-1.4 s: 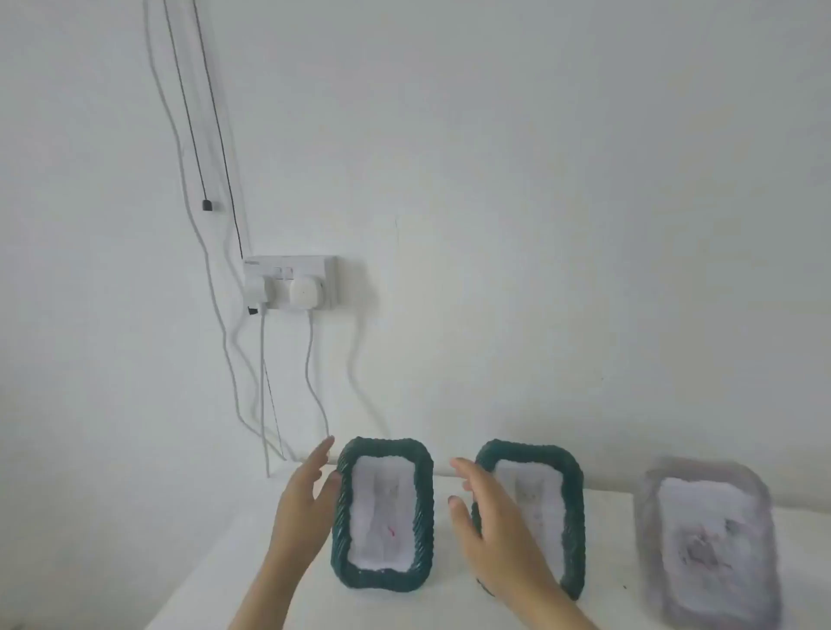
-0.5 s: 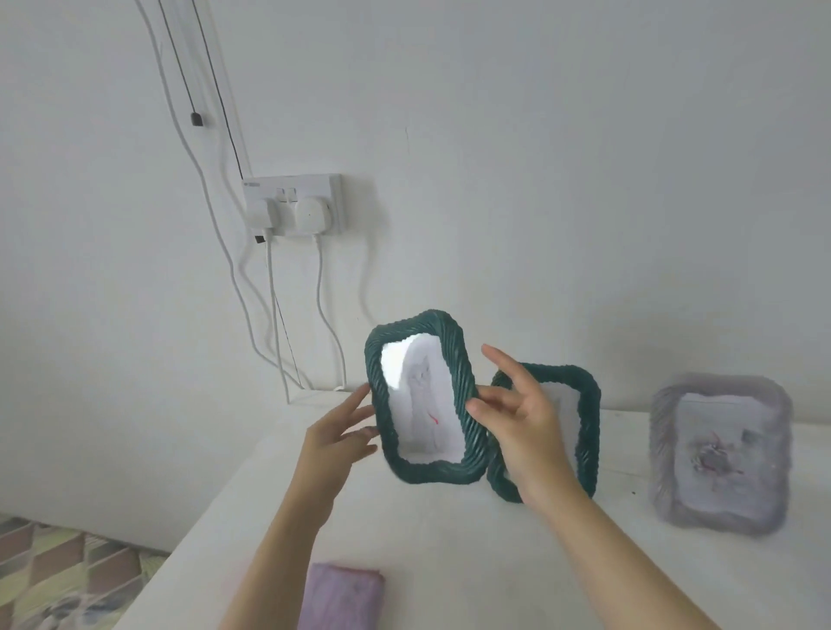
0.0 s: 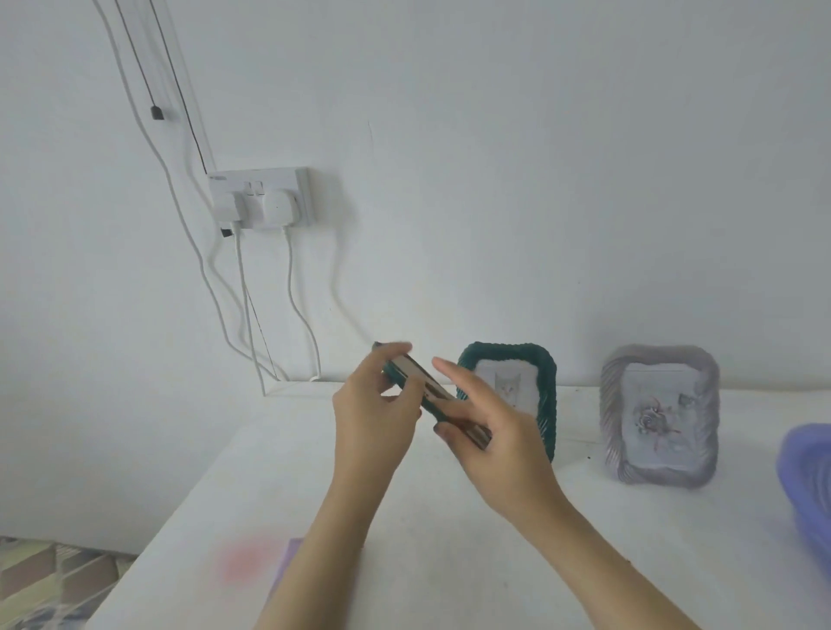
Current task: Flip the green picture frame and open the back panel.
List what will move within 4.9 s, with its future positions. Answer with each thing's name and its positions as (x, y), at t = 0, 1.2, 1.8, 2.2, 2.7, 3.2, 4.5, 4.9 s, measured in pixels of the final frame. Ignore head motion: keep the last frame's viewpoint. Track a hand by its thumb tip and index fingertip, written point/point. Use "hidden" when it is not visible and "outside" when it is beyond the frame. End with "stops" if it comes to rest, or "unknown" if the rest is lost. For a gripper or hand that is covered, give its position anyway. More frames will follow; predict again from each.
green picture frame: (428, 394) (506, 600) (508, 603) (510, 601) (511, 597) (510, 598) stops
brown cardboard back panel: (431, 384) (504, 594) stops
left hand: (416, 375)/(419, 336) (492, 577)/(473, 499) outside/(464, 516) outside/(457, 505) outside/(466, 491) outside/(470, 603) outside outside/(466, 571)
right hand: (442, 425)/(435, 359) (570, 588)/(567, 526) outside/(533, 515) (525, 625)/(536, 513) (511, 613)/(528, 500) outside/(545, 613) outside outside/(546, 566)

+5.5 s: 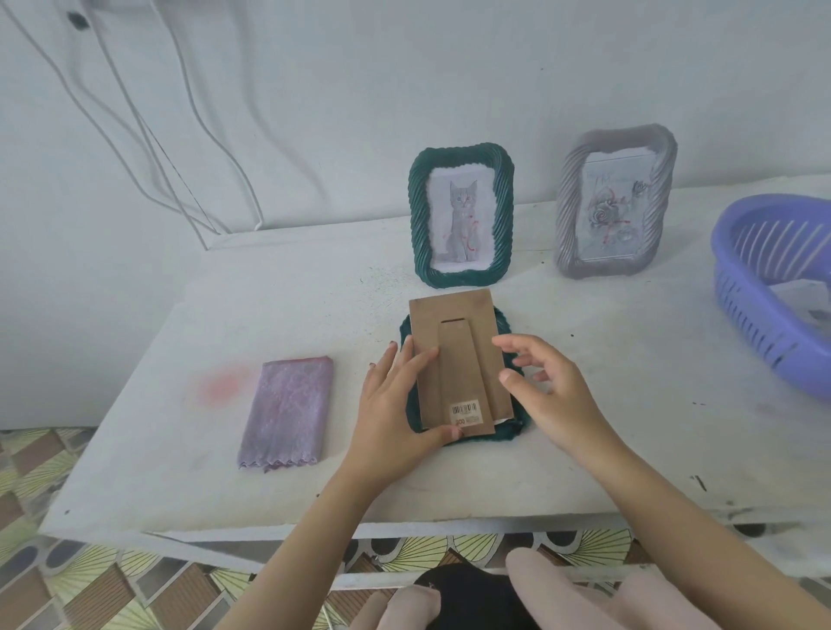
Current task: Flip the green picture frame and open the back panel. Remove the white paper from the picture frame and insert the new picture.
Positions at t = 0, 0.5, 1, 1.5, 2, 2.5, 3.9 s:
brown cardboard back panel: (460, 362) (462, 362) (462, 361) (458, 362) (359, 308) (348, 318) (347, 318)
white paper with cat picture: hidden hidden hidden hidden (458, 373) (461, 373) (586, 328)
left hand: (464, 426)/(439, 344) (465, 426)/(442, 342) (466, 428)/(444, 346) (446, 410)/(449, 363) (345, 351)/(345, 303) (323, 347)/(325, 311) (554, 338)/(575, 313)
right hand: (501, 371)/(490, 338) (507, 388)/(493, 345) (506, 391)/(491, 338) (500, 389)/(483, 350) (504, 385)/(489, 364) (485, 381)/(488, 364) (788, 334)/(769, 305)

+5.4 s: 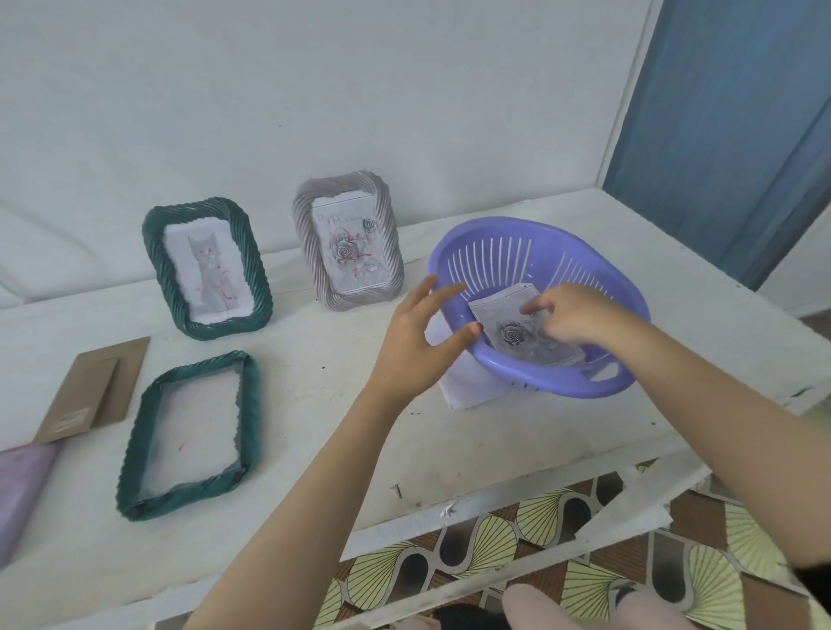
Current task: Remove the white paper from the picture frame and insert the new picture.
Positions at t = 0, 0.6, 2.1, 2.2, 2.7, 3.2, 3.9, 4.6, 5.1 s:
brown cardboard back panel: (93, 388) (93, 388) (93, 388) (93, 388) (93, 388) (93, 388) (96, 385) (94, 355) (185, 403)
paper with rose picture: (522, 327) (531, 303) (179, 417) (181, 418) (193, 429) (191, 429) (184, 429) (178, 429) (182, 457)
left hand: (474, 322)/(468, 286) (478, 330)/(469, 294) (134, 412)/(136, 397) (138, 414)/(141, 400) (157, 422)/(167, 399) (162, 421)/(170, 393) (82, 399)/(55, 370) (37, 379)/(47, 345) (128, 428)/(129, 395)
right hand: (547, 328)/(520, 309) (580, 301)/(561, 269) (225, 401)/(209, 390) (225, 403)/(211, 393) (236, 410)/(222, 389) (225, 411)/(224, 384) (217, 414)/(223, 379) (215, 414)/(223, 377) (230, 372)/(220, 357)

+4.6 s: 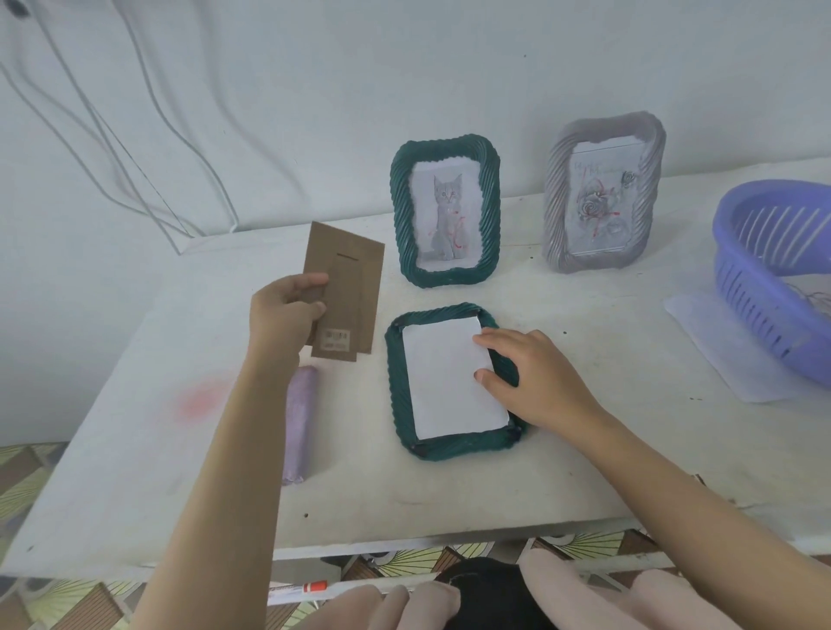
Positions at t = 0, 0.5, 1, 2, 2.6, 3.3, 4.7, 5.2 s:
brown cardboard back panel: (344, 290) (437, 350) (454, 368) (454, 378) (454, 379) (454, 381) (457, 387) (457, 387)
paper with rose picture: (454, 377) (463, 405) hidden hidden hidden hidden hidden hidden
left hand: (317, 308)/(325, 276) (406, 368)/(413, 335) (434, 383)/(421, 345) (442, 396)/(416, 343) (439, 371)/(421, 353) (434, 368)/(402, 306) (431, 453)/(446, 392) (430, 449)/(442, 392)
right hand: (476, 365)/(474, 329) (509, 326)/(496, 309) (488, 350)/(483, 324) (488, 358)/(478, 331) (483, 359)/(476, 344) (470, 354)/(469, 301) (505, 437)/(477, 385) (501, 440)/(478, 391)

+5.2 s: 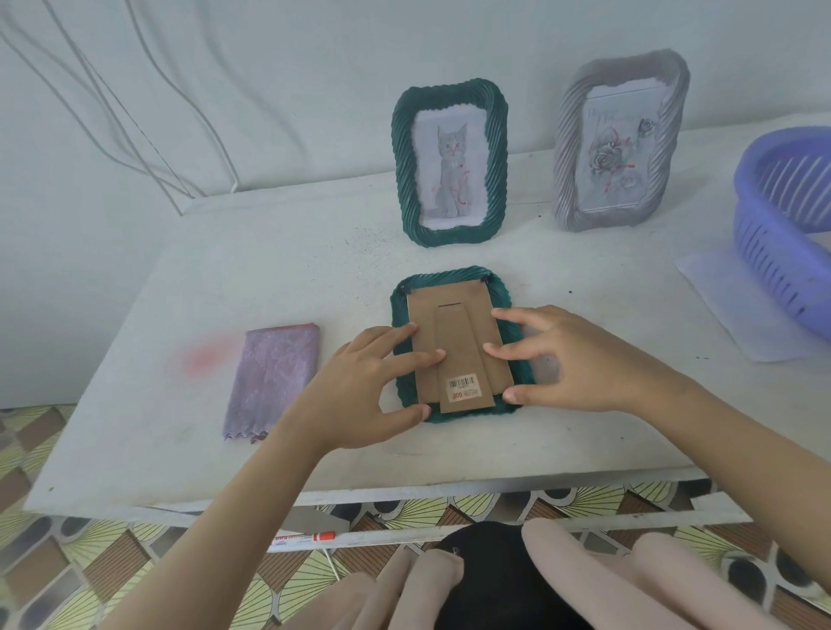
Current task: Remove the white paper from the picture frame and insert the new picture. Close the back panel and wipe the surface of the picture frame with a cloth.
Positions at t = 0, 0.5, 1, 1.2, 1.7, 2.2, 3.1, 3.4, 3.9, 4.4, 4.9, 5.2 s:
green picture frame: (461, 344) (460, 343) (461, 343) (461, 343) (462, 344) (462, 344) (456, 326) (415, 318) (455, 330) (456, 349) stops
brown cardboard back panel: (458, 346) (459, 345) (460, 344) (460, 345) (459, 345) (460, 346) (457, 319) (413, 291) hidden hidden hidden hidden
paper with rose picture: hidden hidden hidden hidden hidden hidden hidden hidden (454, 327) (456, 344) stops
left hand: (429, 402)/(442, 349) (433, 406)/(440, 351) (429, 396)/(436, 359) (430, 394)/(437, 358) (430, 393)/(437, 357) (430, 394)/(439, 352) (499, 324)/(450, 281) (431, 283)/(423, 251) (404, 329)/(410, 301) (405, 352)/(390, 322) (279, 365)/(249, 338) (284, 365)/(253, 320)
right hand: (500, 396)/(479, 348) (502, 392)/(478, 348) (509, 397)/(473, 346) (507, 394)/(470, 344) (513, 396)/(499, 364) (507, 388)/(488, 340) (571, 285)/(526, 269) (513, 277)/(484, 262) (508, 329)/(503, 288) (505, 335)/(501, 304) stops

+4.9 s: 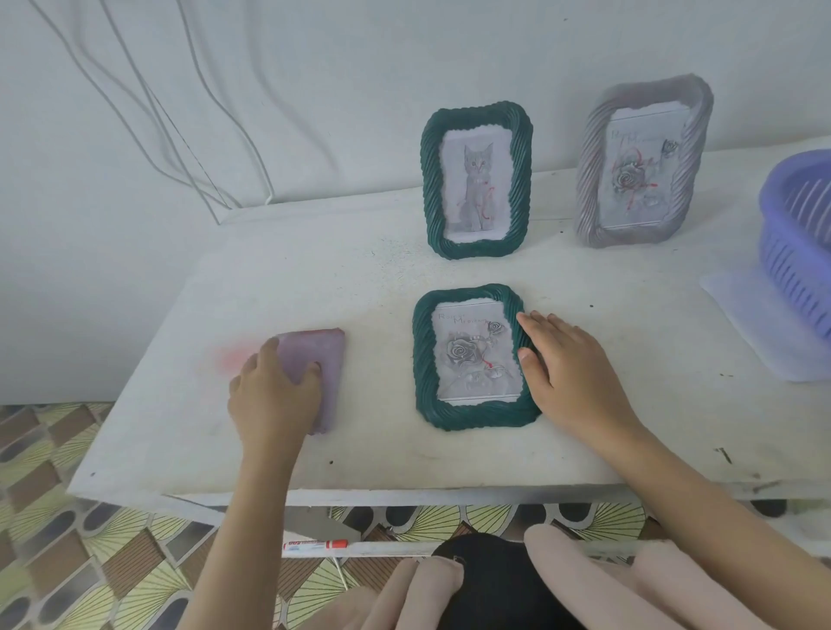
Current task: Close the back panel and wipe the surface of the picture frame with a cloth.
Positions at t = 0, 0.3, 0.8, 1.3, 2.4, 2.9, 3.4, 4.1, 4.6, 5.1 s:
paper with rose picture: (475, 351) (475, 351) (475, 351) hidden (469, 324) (459, 372) (472, 354) (467, 350) (480, 313) (480, 313)
purple cloth: (306, 377) (307, 383) (384, 361) (481, 349) (467, 365) (454, 333) (477, 307) (506, 345) (449, 368) (314, 371)
left hand: (307, 366)/(279, 340) (312, 366)/(285, 322) (381, 350)/(375, 317) (448, 357)/(447, 306) (460, 421)/(422, 322) (461, 420)/(425, 322) (457, 422)/(424, 323) (466, 407)/(442, 318) (431, 356)/(433, 324) (298, 357)/(318, 331)
right hand: (527, 349)/(522, 317) (526, 350)/(521, 318) (504, 349)/(497, 304) (500, 343)/(496, 279) (473, 404)/(449, 376) (450, 365)/(438, 338) (476, 326)/(466, 300) (500, 364)/(489, 340) (484, 345)/(468, 324) (509, 364)/(504, 337)

